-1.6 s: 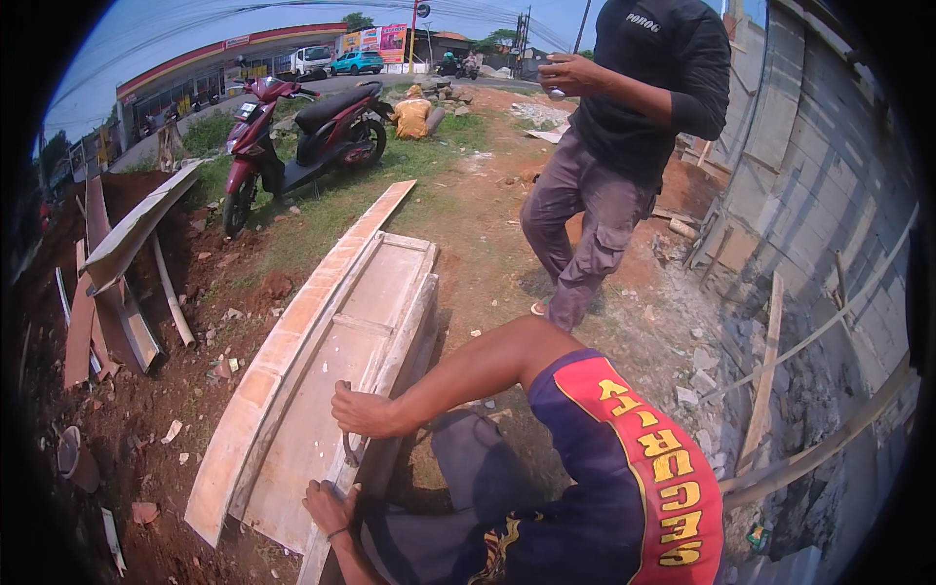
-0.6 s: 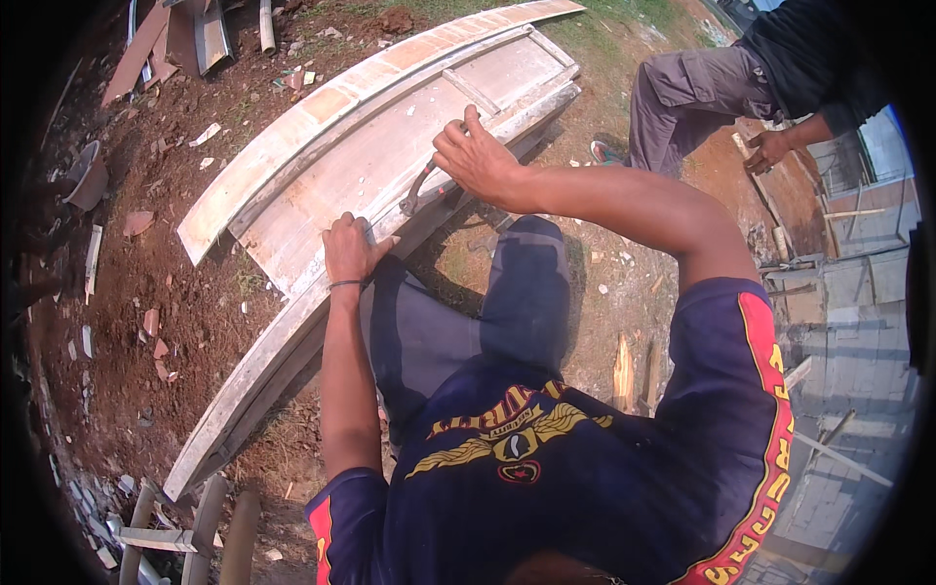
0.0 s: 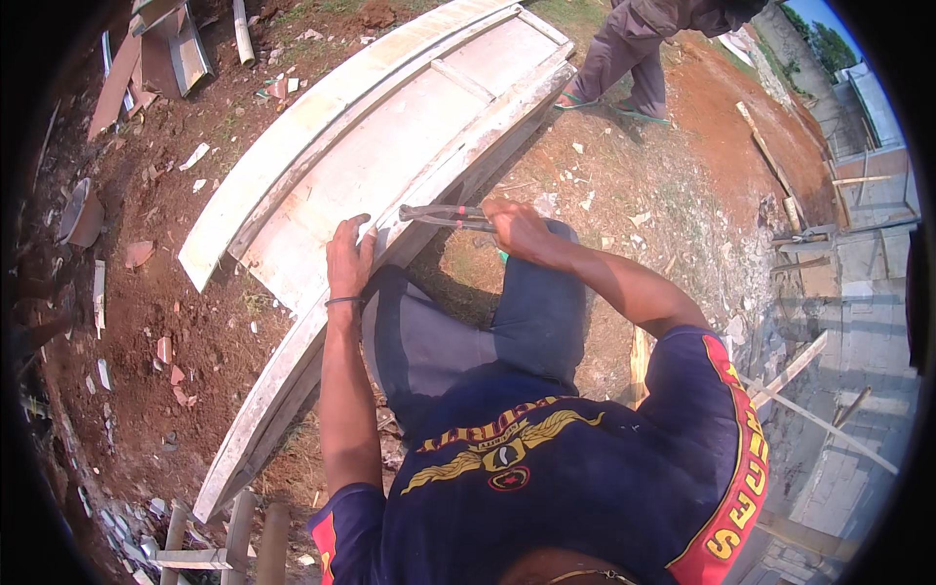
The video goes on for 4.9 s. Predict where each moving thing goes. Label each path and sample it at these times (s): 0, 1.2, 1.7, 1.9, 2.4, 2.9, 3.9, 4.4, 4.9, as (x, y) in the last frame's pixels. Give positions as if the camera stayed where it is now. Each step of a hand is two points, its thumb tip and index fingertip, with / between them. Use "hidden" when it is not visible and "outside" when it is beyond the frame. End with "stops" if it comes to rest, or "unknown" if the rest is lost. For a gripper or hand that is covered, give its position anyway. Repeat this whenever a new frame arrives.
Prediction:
metal pincers: (456, 218) (566, 158) (515, 121) (507, 123) (506, 134) (526, 145) (516, 141) (526, 177) (564, 116)
long wood-framed formwork panel: (373, 252) (355, 289) (354, 288) (353, 286) (362, 287) (368, 276) (373, 255) (394, 236) (394, 236)
left hand: (377, 232)/(369, 220) (335, 336)/(312, 324) (332, 337)/(307, 325) (331, 336)/(306, 324) (336, 340)/(308, 325) (332, 342)/(301, 327) (368, 230)/(360, 233) (495, 157)/(489, 156) (333, 151)/(351, 160)
right hand: (498, 224)/(490, 212) (604, 170)/(604, 161) (545, 133)/(526, 109) (542, 138)/(518, 105) (530, 120)/(534, 110) (557, 129)/(553, 123) (543, 131)/(541, 123) (560, 189)/(557, 178) (585, 123)/(584, 112)

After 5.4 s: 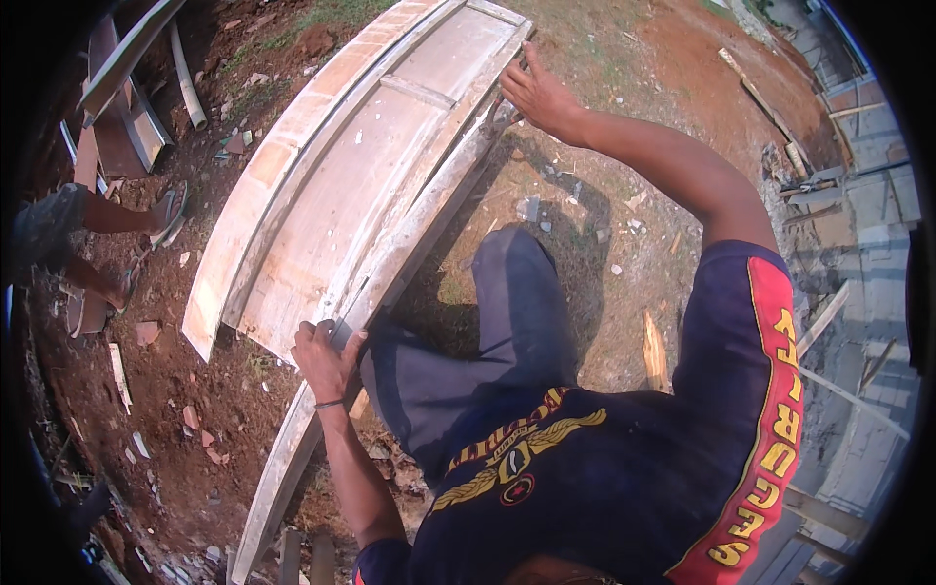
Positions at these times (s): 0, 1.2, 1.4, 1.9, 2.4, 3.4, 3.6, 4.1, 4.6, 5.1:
metal pincers: (507, 105) (509, 109) (522, 110) (521, 115) (522, 159) (493, 246) (457, 207) (483, 157) (593, 155) (575, 259)
long wood-framed formwork panel: (366, 300) (369, 299) (370, 300) (356, 312) (356, 328) (317, 392) (318, 385) (331, 357) (399, 280) (435, 238)
left hand: (357, 331)/(328, 326) (362, 342)/(331, 335) (366, 341)/(332, 336) (365, 333)/(334, 330) (345, 312)/(332, 312) (265, 472)/(281, 463) (259, 468)/(275, 451) (269, 442)/(282, 426) (392, 267)/(410, 265) (412, 324)/(395, 324)
right hand: (528, 99)/(516, 80) (523, 103)/(518, 86) (539, 97)/(533, 89) (552, 103)/(546, 97) (538, 177)/(541, 172) (480, 246)/(473, 250) (452, 177)/(452, 194) (476, 125)/(482, 130) (584, 156)/(591, 160) (537, 289)/(551, 274)

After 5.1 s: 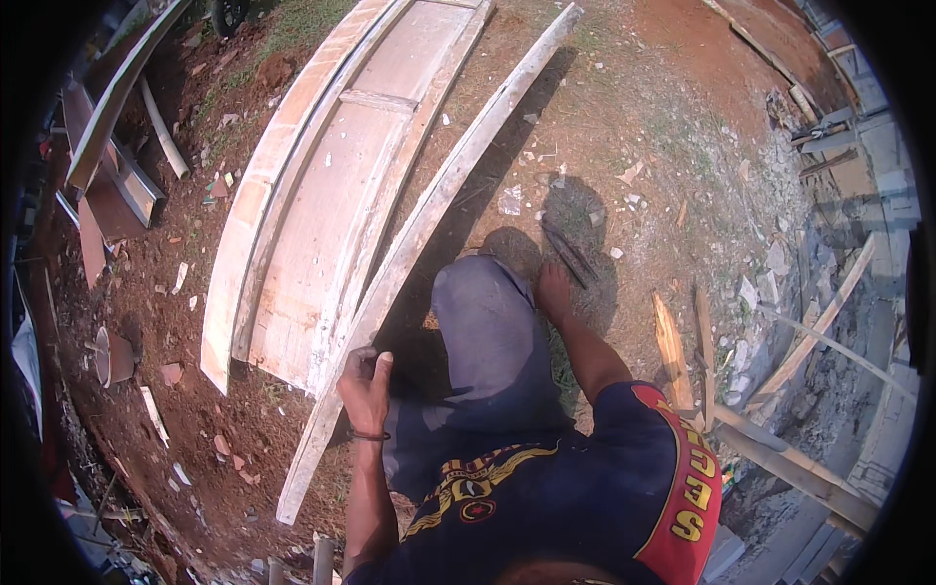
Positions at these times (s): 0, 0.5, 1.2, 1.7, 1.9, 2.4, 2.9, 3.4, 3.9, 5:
long wood-framed formwork panel: (405, 256) (400, 247) (407, 218) (397, 213) (388, 218) (378, 235) (380, 251) (398, 285) (434, 254) (424, 250)
long plywood board, orange on one side and white on the other: (268, 168) (268, 168) (268, 168) (268, 168) (268, 168) (268, 168) (268, 168) (268, 168) (271, 177) (248, 167)
green-handled claw hammer: hidden hidden hidden (635, 328) (621, 316) (568, 326) (542, 277) stops
left hand: (382, 352)/(370, 351) (353, 379)/(326, 378) (354, 369)/(331, 367) (345, 361)/(321, 358) (334, 350)/(313, 350) (317, 346)/(312, 358) (333, 356)/(328, 362) (342, 315)/(353, 317) (260, 281)/(267, 275) (228, 277)/(240, 280)
right hand: (531, 285)/(546, 267) (511, 301)/(517, 290) (579, 377)/(577, 365) (611, 351)/(606, 357) (603, 321)/(603, 326) (557, 331)/(561, 339) (452, 258)/(457, 227) (353, 273)/(354, 250) (361, 280)/(363, 266) (351, 288)/(359, 277)

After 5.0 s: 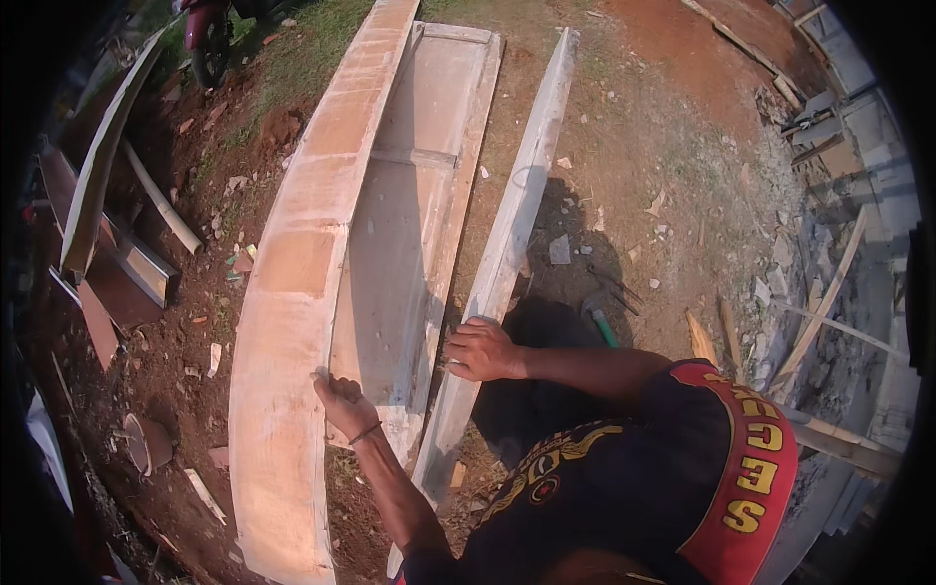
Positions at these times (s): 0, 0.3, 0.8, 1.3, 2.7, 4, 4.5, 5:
long wood-framed formwork panel: (487, 304) (464, 291) (453, 311) stops
long plywood board, orange on one side and white on the other: (300, 249) (345, 267) (406, 331) (404, 400) (428, 416) (410, 324) (375, 421) (389, 402)
left hand: (308, 374)/(321, 372) (365, 388)/(383, 383) (442, 438)/(459, 443) outside outside (354, 567)/(361, 556) (341, 559)/(354, 550) (352, 552)/(362, 545)
right hand: (451, 367)/(458, 354) (453, 361)/(456, 346) (426, 279)/(422, 276) (425, 258)/(412, 259) (439, 232)/(426, 230) (462, 239)/(459, 233) (466, 218)/(454, 211) (462, 248)/(453, 239)

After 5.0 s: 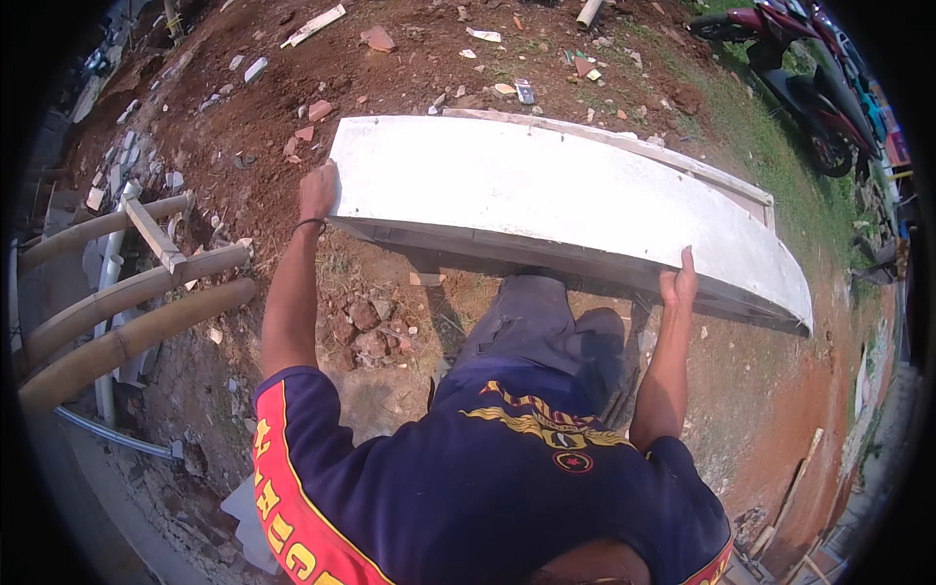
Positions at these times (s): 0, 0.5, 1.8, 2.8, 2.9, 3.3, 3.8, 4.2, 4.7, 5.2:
long plywood board, orange on one side and white on the other: (578, 190) (636, 209) (639, 197) (528, 191) (529, 190) (536, 196) (552, 195) (565, 204) (595, 194) (528, 194)
green-handled claw hammer: hidden hidden hidden (605, 382) (605, 376) (605, 348) (508, 386) stops
left hand: (331, 160)/(330, 176) (319, 164)/(315, 170) (315, 157)/(304, 170) (321, 173)/(330, 188) (325, 174)/(334, 186) (332, 178)/(340, 190) (328, 172)/(339, 183) (326, 174)/(339, 181) (329, 166)/(336, 175) (340, 162)/(347, 176)
right hand: (686, 246)/(679, 240) (653, 241)/(637, 251) (651, 334)/(637, 346) (598, 378)/(594, 386) (602, 373)/(599, 380) (622, 326)/(625, 332) (532, 349)/(549, 361) (585, 232)/(572, 246) (589, 224)/(577, 234) (599, 226)/(588, 243)

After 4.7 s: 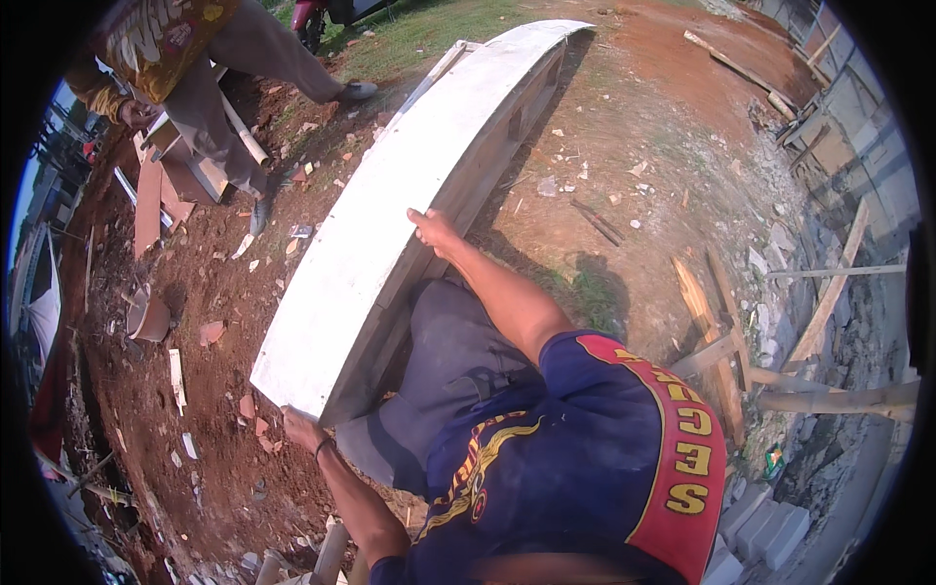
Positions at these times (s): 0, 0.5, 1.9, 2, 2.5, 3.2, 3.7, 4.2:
long plywood board, orange on one side and white on the other: (383, 197) (365, 253) (372, 240) (378, 233) (385, 203) (372, 245) (368, 256) (352, 259)
green-handled claw hammer: (541, 331) (539, 332) (539, 332) (539, 332) (539, 332) (539, 332) (541, 311) (357, 340)
right hand: (407, 210)/(415, 224) (413, 203)/(427, 217) (425, 206)/(439, 221) (424, 212)/(436, 226) (416, 213)/(425, 229) (506, 276)/(527, 284) (547, 320)/(558, 311) (386, 335)/(388, 326)

